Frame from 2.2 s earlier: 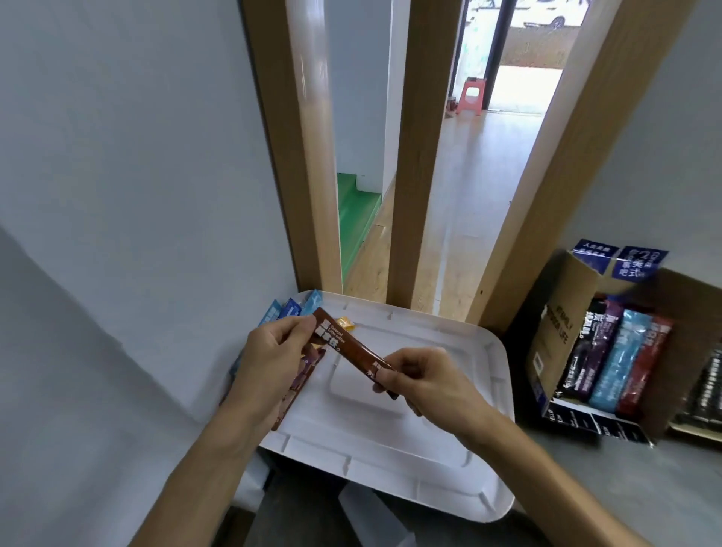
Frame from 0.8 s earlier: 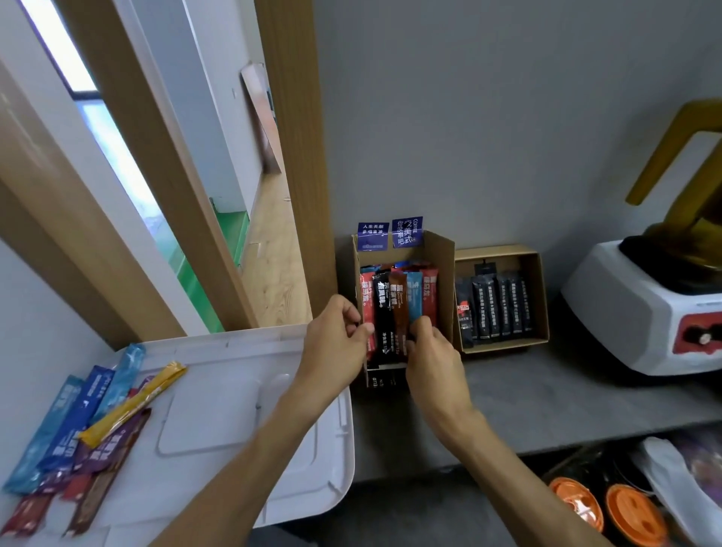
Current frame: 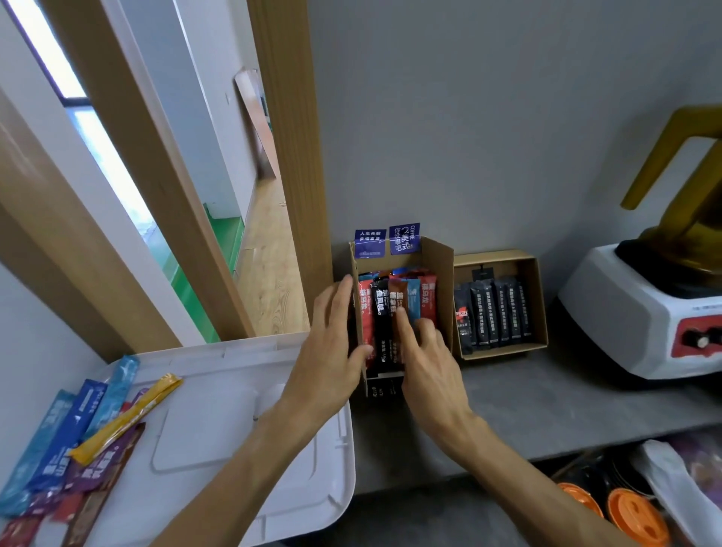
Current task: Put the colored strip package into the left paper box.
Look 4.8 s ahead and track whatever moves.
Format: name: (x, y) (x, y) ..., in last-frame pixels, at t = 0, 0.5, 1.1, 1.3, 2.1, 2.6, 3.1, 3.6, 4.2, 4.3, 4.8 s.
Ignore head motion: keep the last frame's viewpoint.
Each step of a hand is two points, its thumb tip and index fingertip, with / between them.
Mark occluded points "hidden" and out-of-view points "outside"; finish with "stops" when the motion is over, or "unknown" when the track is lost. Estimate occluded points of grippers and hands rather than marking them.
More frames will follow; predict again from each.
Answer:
brown stick packet: (397, 310) (396, 311) (400, 329) (400, 326) (398, 327) stops
yellow stick packet: (126, 418) (126, 418) (126, 418) (126, 418) (126, 418) (126, 418) (126, 418) (97, 428) (230, 396) (251, 407) (391, 344)
left hand: (371, 340)/(354, 279) (372, 341)/(356, 271) (413, 272)/(412, 250) (408, 283)/(404, 253) (401, 292)/(395, 263) (212, 348)/(205, 345) (83, 457)/(75, 447) (67, 447)/(80, 452) (195, 414)/(211, 423) (207, 400)/(223, 407) (360, 310)/(348, 276)
right hand: (409, 378)/(406, 310) (410, 363)/(392, 306) (408, 388)/(409, 361) (414, 368)/(459, 336) (401, 361)/(438, 338) (342, 412)/(346, 391) (171, 426)/(175, 420) (159, 398)/(185, 364) (260, 386)/(261, 383) (284, 404)/(285, 401) (387, 357)/(386, 352)

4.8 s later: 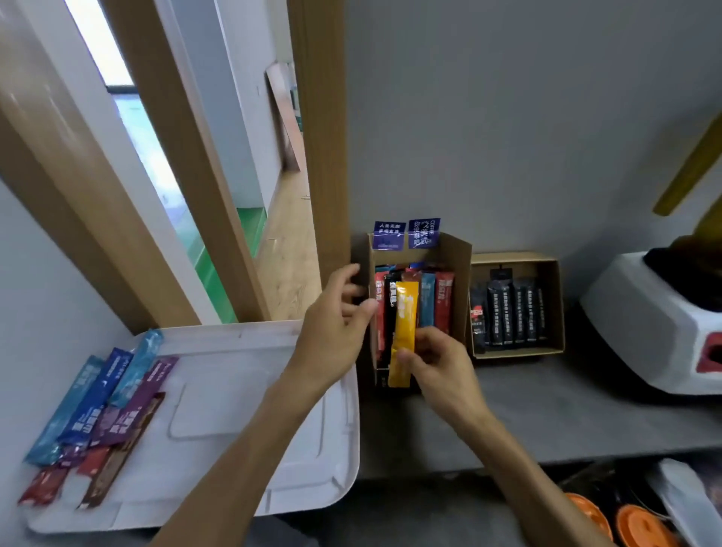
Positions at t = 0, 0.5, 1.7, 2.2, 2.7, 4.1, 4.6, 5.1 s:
yellow stick packet: (403, 333) (390, 317) (375, 300) stops
purple stick packet: (141, 399) (141, 399) (150, 381) (228, 348) (346, 378) (445, 315) (443, 314) (434, 307)
left hand: (375, 298)/(365, 265) (380, 310)/(369, 254) (137, 416)/(120, 412) (212, 380)/(216, 373) (329, 401)/(318, 378) (440, 308)/(439, 271) (437, 313)/(431, 275) (151, 437)/(138, 425)
right hand: (399, 348)/(397, 343) (387, 335)/(389, 311) (402, 358)/(388, 307) (390, 351)/(393, 319) (378, 359)/(384, 348) (444, 348)/(449, 344) (449, 350)/(468, 340) (288, 398)/(289, 399)

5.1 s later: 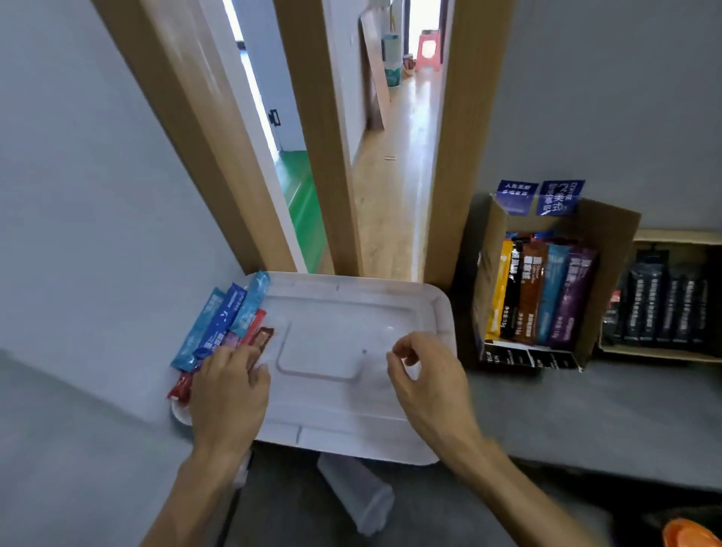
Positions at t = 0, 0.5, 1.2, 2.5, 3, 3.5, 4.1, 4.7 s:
second brown stick packet: (258, 342) (217, 372) (255, 367) (516, 297) (510, 298) stops
light blue stick packet: (250, 302) (250, 302) (250, 302) (250, 302) (250, 302) (265, 293) (318, 313) (359, 334)
left hand: (264, 367)/(254, 355) (229, 386)/(227, 385) (239, 348)/(241, 345) (406, 356)/(407, 354) (250, 353)/(240, 342) (257, 328)/(246, 318) (310, 337)/(308, 330) (352, 370)/(352, 357)
right hand: (391, 356)/(394, 357) (277, 361)/(278, 340) (329, 352)/(327, 348) (523, 275)/(526, 237) (517, 292)/(527, 239) (509, 303)/(524, 243) (508, 317)/(523, 253) (379, 326)/(380, 309)

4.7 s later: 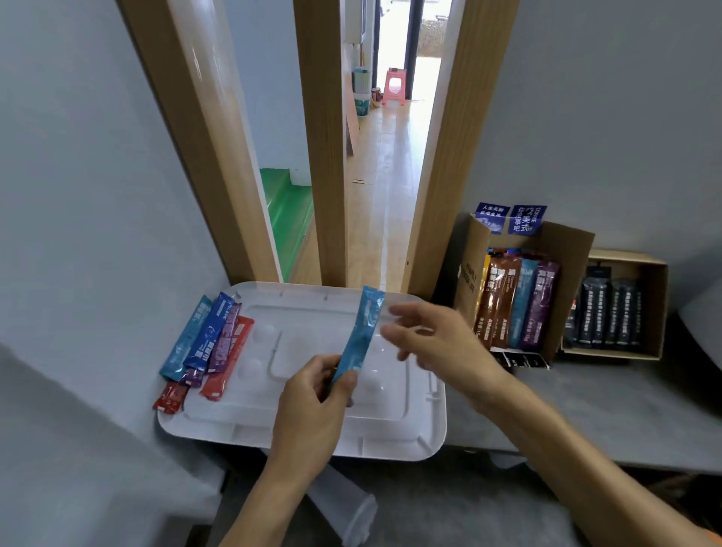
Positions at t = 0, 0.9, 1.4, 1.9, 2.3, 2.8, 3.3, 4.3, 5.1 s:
light blue stick packet: (360, 336) (415, 364) (531, 308) (522, 303) (525, 303) (519, 311) stops
second purple stick packet: (223, 338) (223, 338) (223, 338) (223, 338) (223, 338) (223, 338) (229, 327) (373, 328) (480, 302)
left hand: (356, 368)/(355, 357) (385, 333)/(393, 334) (539, 300)/(548, 263) (528, 294)/(526, 256) (536, 294)/(531, 257) (272, 351)/(261, 340) (225, 355)/(215, 359) (356, 357)/(353, 355) (482, 336)/(463, 320)
right hand: (383, 326)/(381, 311) (440, 380)/(440, 385) (514, 349)/(533, 326) (517, 352)/(515, 333) (513, 351)/(513, 333) (380, 345)/(376, 359) (277, 342)/(277, 353) (391, 305)/(387, 298) (494, 276)/(489, 255)

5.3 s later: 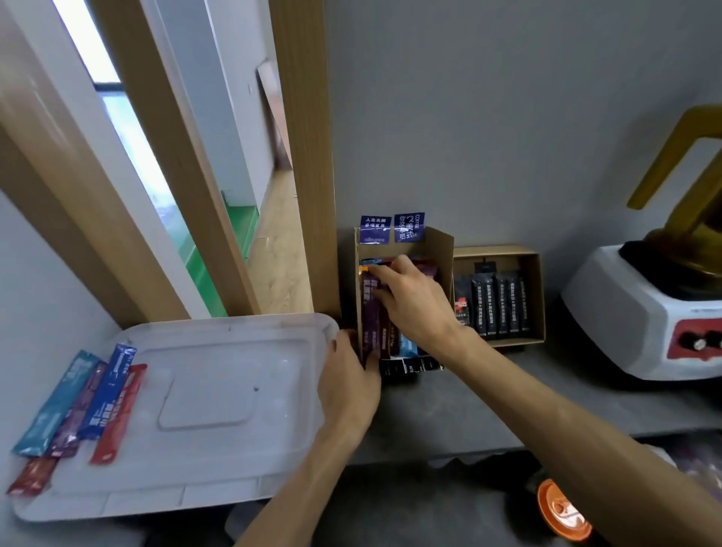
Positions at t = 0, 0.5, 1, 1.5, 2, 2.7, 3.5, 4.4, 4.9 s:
red stick packet: (120, 413) (120, 413) (120, 413) (115, 409) (141, 389) (208, 398) (413, 340) (394, 301) (391, 302)
left hand: (376, 345)/(360, 332) (377, 345)/(351, 325) (191, 399)/(184, 398) (120, 429)/(92, 441) (128, 424)/(103, 419) (163, 401)/(159, 383) (413, 349)/(409, 340) (386, 358)/(396, 305) (378, 354)/(390, 296)
right hand: (378, 288)/(369, 262) (372, 287)/(367, 260) (270, 335)/(265, 333) (179, 396)/(184, 393) (186, 359)/(181, 365) (255, 391)/(252, 370) (438, 328)/(436, 320) (440, 351)/(442, 333) (439, 351)/(443, 333)

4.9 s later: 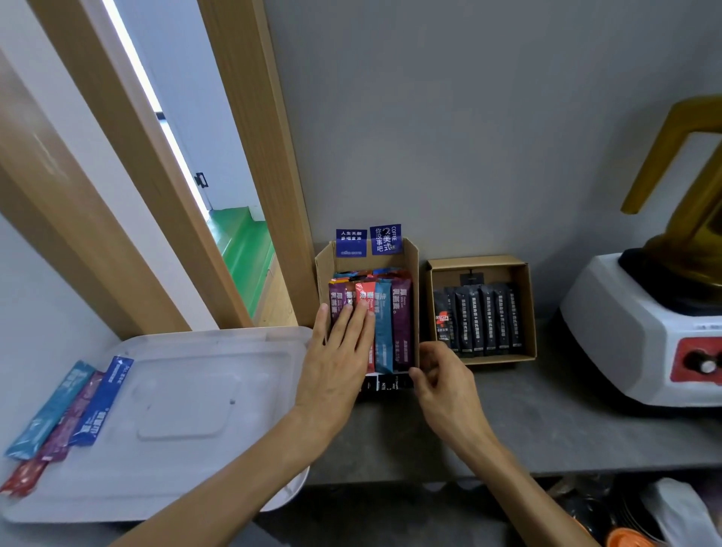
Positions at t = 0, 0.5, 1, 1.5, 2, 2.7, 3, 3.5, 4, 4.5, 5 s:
dark blue stick packet: (102, 400) (102, 400) (102, 400) (108, 395) (144, 397) (251, 360) (347, 335) (401, 325) stops
left hand: (351, 369)/(361, 310) (357, 379)/(360, 316) (101, 421)/(90, 413) (70, 423)/(67, 421) (59, 385)/(77, 376) (242, 355)/(210, 312) (344, 331)/(330, 278) (399, 329)/(400, 282) (398, 327)/(401, 281) (325, 351)/(326, 328) (74, 449)/(72, 447)
right hand: (412, 368)/(413, 349) (409, 365)/(417, 353) (193, 388)/(198, 388) (141, 399)/(144, 397) (170, 393)/(167, 400) (275, 384)/(274, 378) (400, 372)/(420, 357) (405, 365)/(420, 345) (404, 361)/(412, 355) (397, 401)/(405, 409) (183, 422)/(188, 435)

